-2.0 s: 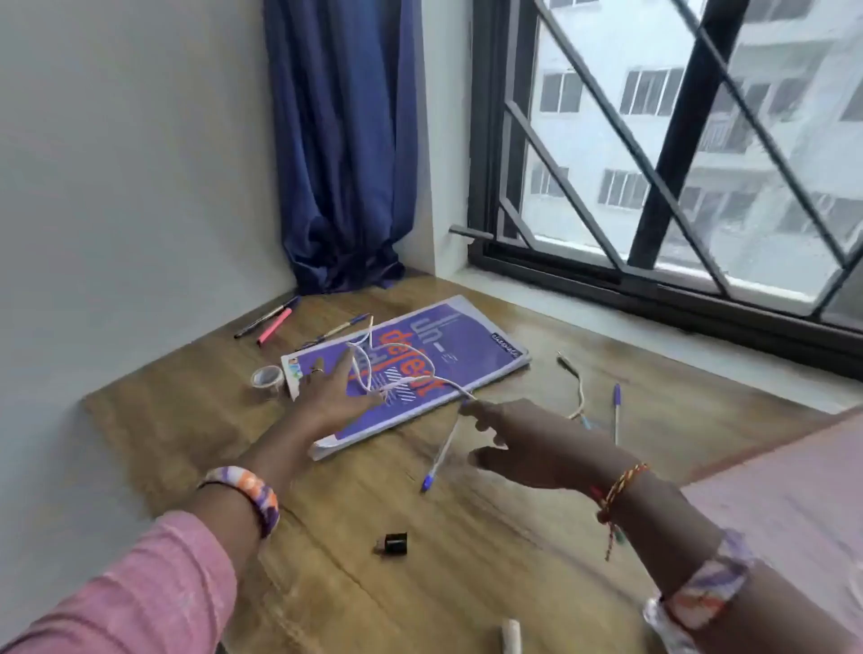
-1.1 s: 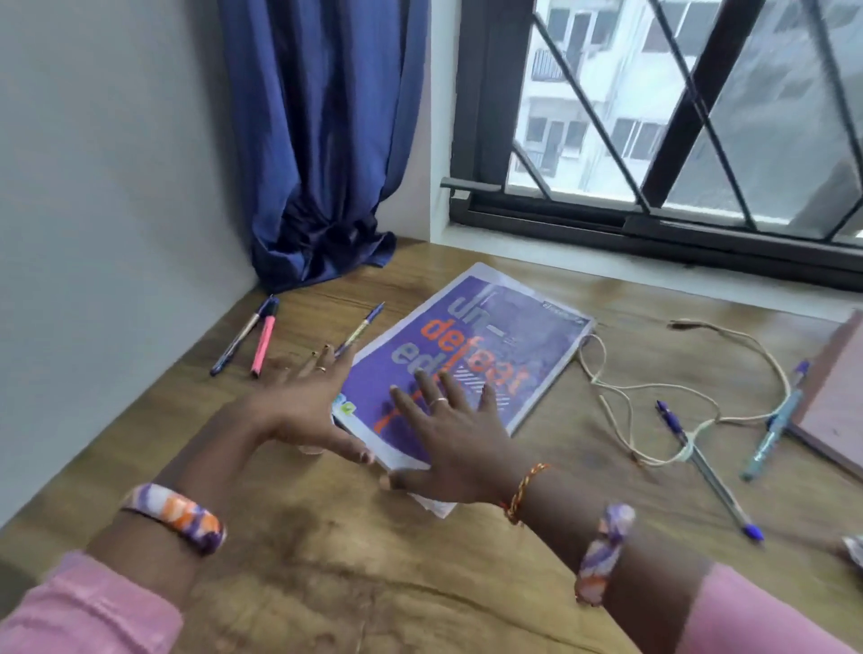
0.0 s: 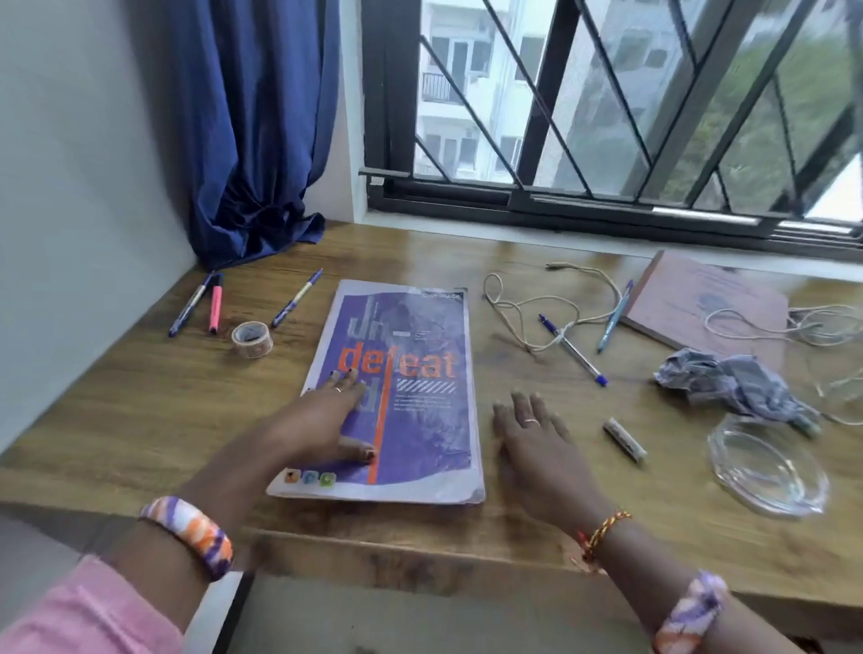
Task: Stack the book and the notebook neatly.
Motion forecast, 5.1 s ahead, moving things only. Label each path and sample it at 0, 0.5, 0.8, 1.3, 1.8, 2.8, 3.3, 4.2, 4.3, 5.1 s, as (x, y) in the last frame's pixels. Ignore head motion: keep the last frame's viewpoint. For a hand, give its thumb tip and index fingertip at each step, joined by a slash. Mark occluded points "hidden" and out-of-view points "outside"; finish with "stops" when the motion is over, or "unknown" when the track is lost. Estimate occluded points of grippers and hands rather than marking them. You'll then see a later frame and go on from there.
purple book: (391, 380) (412, 503) stops
pink record book: (708, 310) (708, 310) (708, 310) (708, 310) (714, 320) (742, 243) (636, 257) (407, 398) (400, 393) (399, 379)
long coiled white cable: (816, 328) (816, 328) (816, 328) (816, 328) (800, 339) (834, 330) (828, 339) stops
left hand: (378, 448)/(367, 370) (428, 504)/(427, 446) (649, 481)/(638, 430) (717, 324)/(699, 302) (700, 309)/(662, 286) (706, 208)/(713, 205) (545, 211)/(559, 204) (327, 384)/(341, 370) (327, 379)/(341, 356) (324, 367)/(317, 343)
right hand: (504, 444)/(495, 392) (586, 469)/(543, 432) (710, 471)/(679, 434) (841, 381)/(811, 350) (829, 406)/(827, 390) (840, 350)/(817, 342) (722, 300)/(705, 295) (481, 429)/(482, 426) (477, 426)/(477, 418) (465, 414)/(460, 399)

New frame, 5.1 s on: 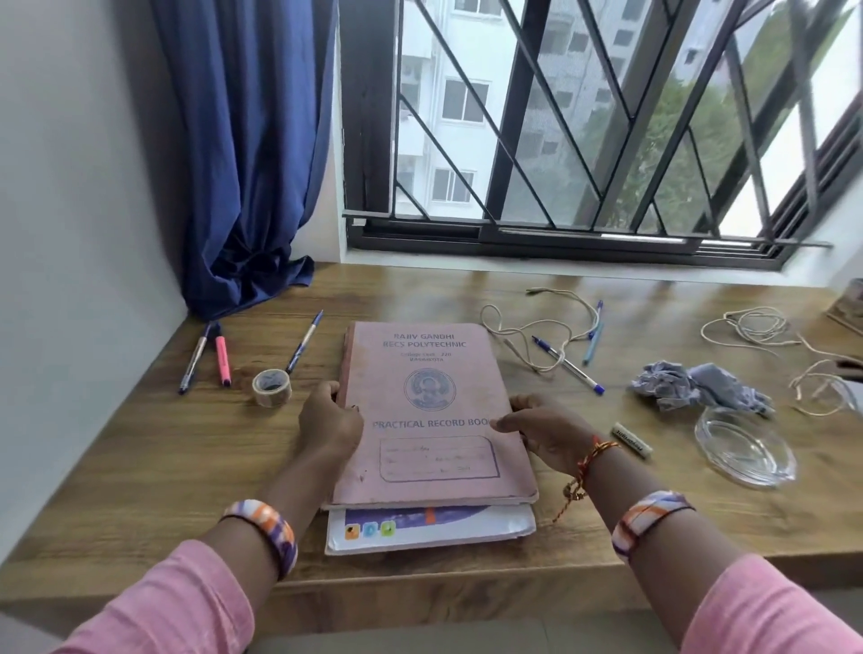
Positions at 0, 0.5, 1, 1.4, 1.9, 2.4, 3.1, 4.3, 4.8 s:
purple book: (431, 526) (431, 526) (431, 526) (431, 526) (431, 526) (431, 526) (431, 526) (431, 526) (442, 583)
pink record book: (429, 409) (429, 400) (429, 400) (429, 400) (429, 400) (429, 400) (429, 400) (429, 400) (443, 490)
black spiral notepad with white back: (852, 395) (852, 395) (852, 395) (852, 395) outside outside (668, 336) (395, 385) (398, 396)
left hand: (351, 405)/(337, 382) (489, 374)/(501, 363) outside outside outside outside (668, 320)/(695, 290) (357, 399)/(342, 415) (384, 406)/(381, 406)
right hand: (495, 434)/(485, 421) (522, 367)/(523, 343) outside outside outside outside (758, 284)/(776, 269) (449, 402)/(479, 393) unknown

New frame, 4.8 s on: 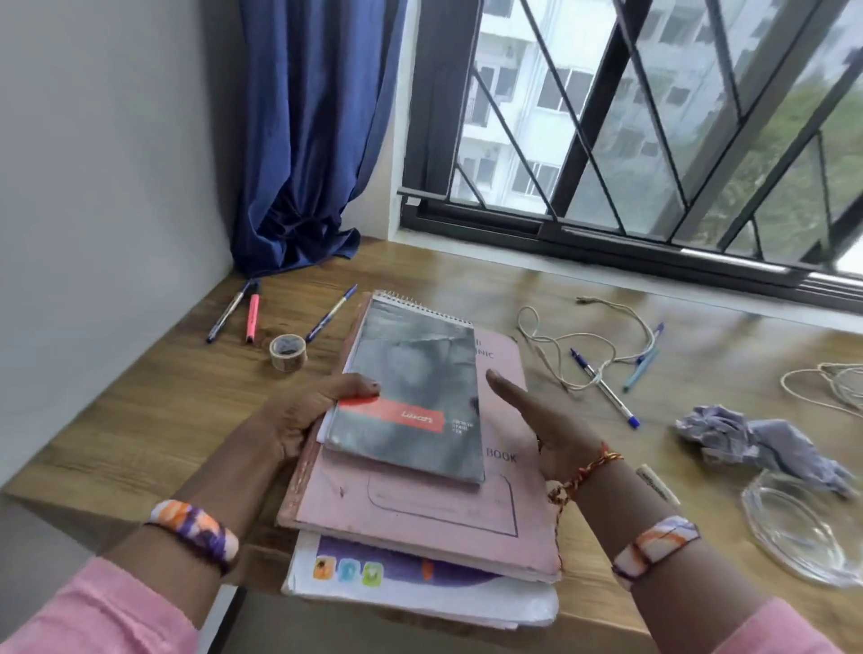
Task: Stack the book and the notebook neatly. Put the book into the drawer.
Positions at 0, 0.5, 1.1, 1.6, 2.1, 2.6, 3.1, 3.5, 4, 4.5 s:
purple book: (421, 583) (609, 597) outside outside outside outside outside outside stops
pink record book: (429, 492) outside outside outside outside outside outside outside stops
black spiral notepad with white back: (409, 384) (738, 382) outside outside outside outside outside outside stops
left hand: (384, 391)/(386, 391) (695, 379)/(704, 402) outside outside outside outside outside outside outside outside

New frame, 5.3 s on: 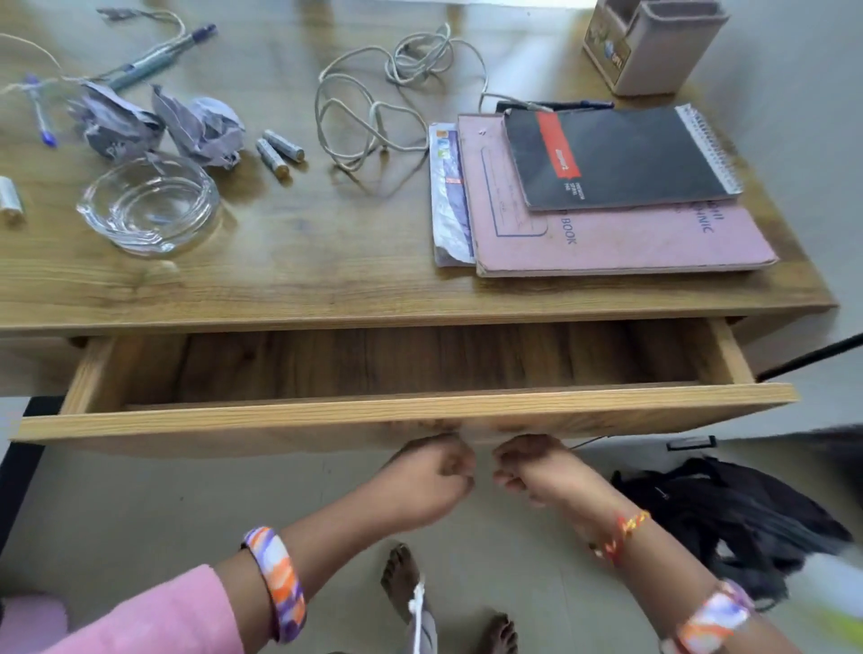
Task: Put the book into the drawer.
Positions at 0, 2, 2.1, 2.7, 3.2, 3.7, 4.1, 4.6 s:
purple book: (449, 196) (449, 196) (449, 196) (449, 196) (448, 199) (478, 280) (468, 281) (659, 608)
pink record book: (600, 227) (600, 227) (600, 227) (600, 227) (598, 227) (645, 285) (633, 294) (692, 526)
black spiral notepad with white back: (616, 158) (616, 158) (616, 158) (616, 158) (618, 159) (640, 203) (627, 209) (634, 385)
wooden drawer: (411, 405) outside outside (476, 498) stops
left hand: (468, 474)/(478, 471) outside outside (434, 352)/(446, 347) (439, 252)/(433, 224) (510, 368)/(523, 353) (536, 374)/(552, 378) (472, 466)/(498, 460)

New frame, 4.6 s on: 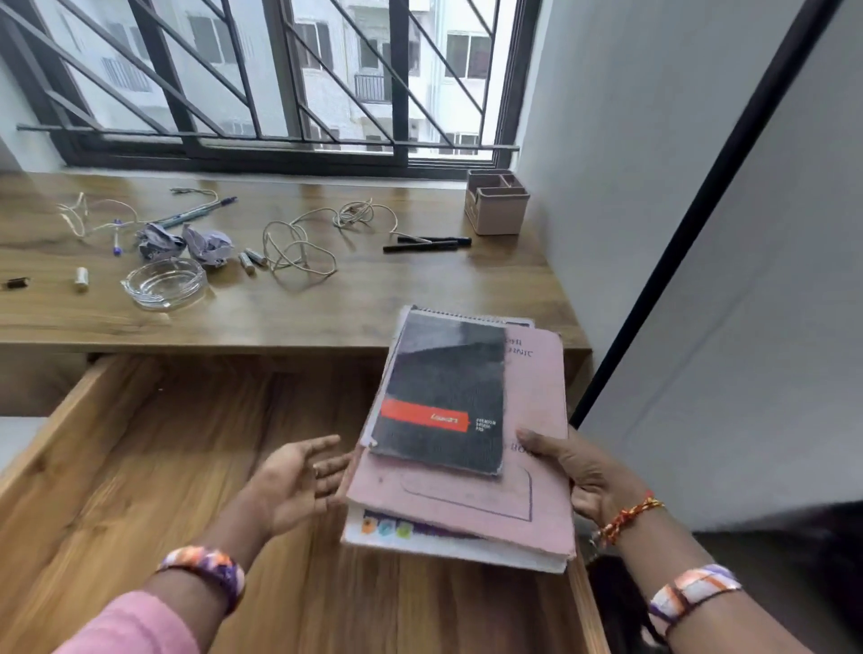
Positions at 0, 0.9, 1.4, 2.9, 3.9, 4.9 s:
purple book: (438, 539) outside (147, 600) (134, 582) (113, 589) outside
pink record book: (465, 479) (199, 571) (191, 490) (128, 512) (115, 514) (84, 592)
black spiral notepad with white back: (442, 391) (150, 488) (122, 444) (103, 428) (65, 442) (45, 514)
wooden drawer: (297, 526) (297, 526) (297, 526) (297, 526) (297, 526) (260, 636)
left hand: (328, 442)/(349, 442) (147, 497)/(130, 511) (148, 542)/(131, 462) outside/(55, 629) (100, 593)/(90, 584) outside
right hand: (510, 440)/(503, 422) (257, 510)/(257, 502) (247, 475)/(250, 456) (213, 394)/(231, 373) (217, 549)/(231, 527) outside

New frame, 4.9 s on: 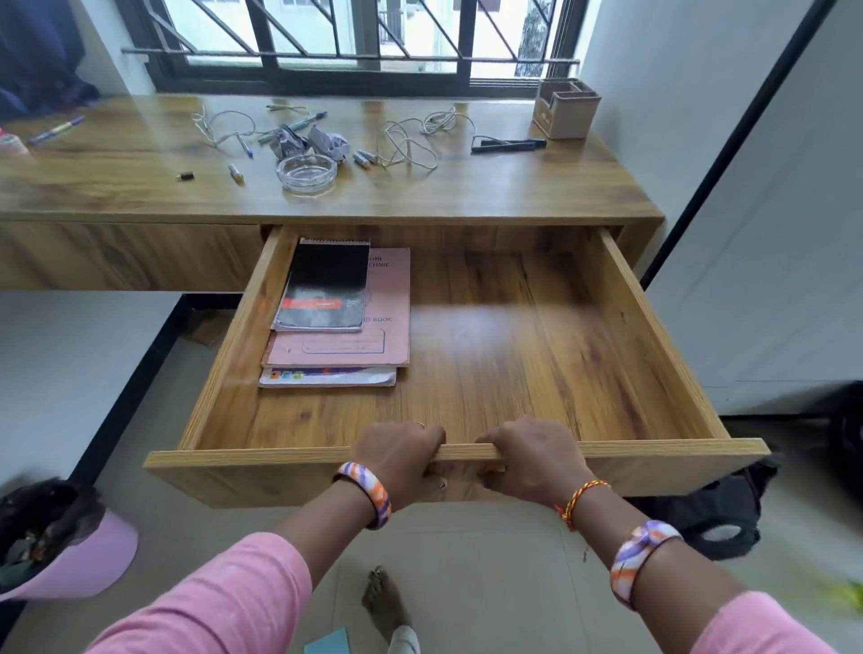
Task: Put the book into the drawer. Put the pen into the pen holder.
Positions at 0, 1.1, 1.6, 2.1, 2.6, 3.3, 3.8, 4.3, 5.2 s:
wooden drawer: (456, 378) (438, 283) (439, 262) (434, 254) (464, 228) hidden hidden hidden hidden
dark pen with blue cap: (514, 142) (514, 142) (514, 142) (514, 142) (514, 142) (528, 94) (540, 57) (570, 67) (573, 96)
black pen: (503, 148) (503, 148) (503, 148) (503, 148) (503, 148) (526, 147) (564, 64) (597, 53) (603, 86)
left hand: (449, 461)/(440, 433) (450, 266)/(428, 211) (443, 233)/(436, 213) (435, 229)/(436, 220) (467, 216)/(459, 209) (526, 144)/(524, 142) (542, 56)/(544, 49) (570, 72)/(569, 67) (562, 97)/(571, 88)
right hand: (473, 464)/(474, 446) (454, 290)/(474, 209) (455, 268)/(468, 215) (455, 260)/(469, 211) (484, 206)/(486, 206) (534, 140)/(526, 136) (590, 60)/(586, 50) (616, 38)/(604, 26) (624, 84)/(630, 61)

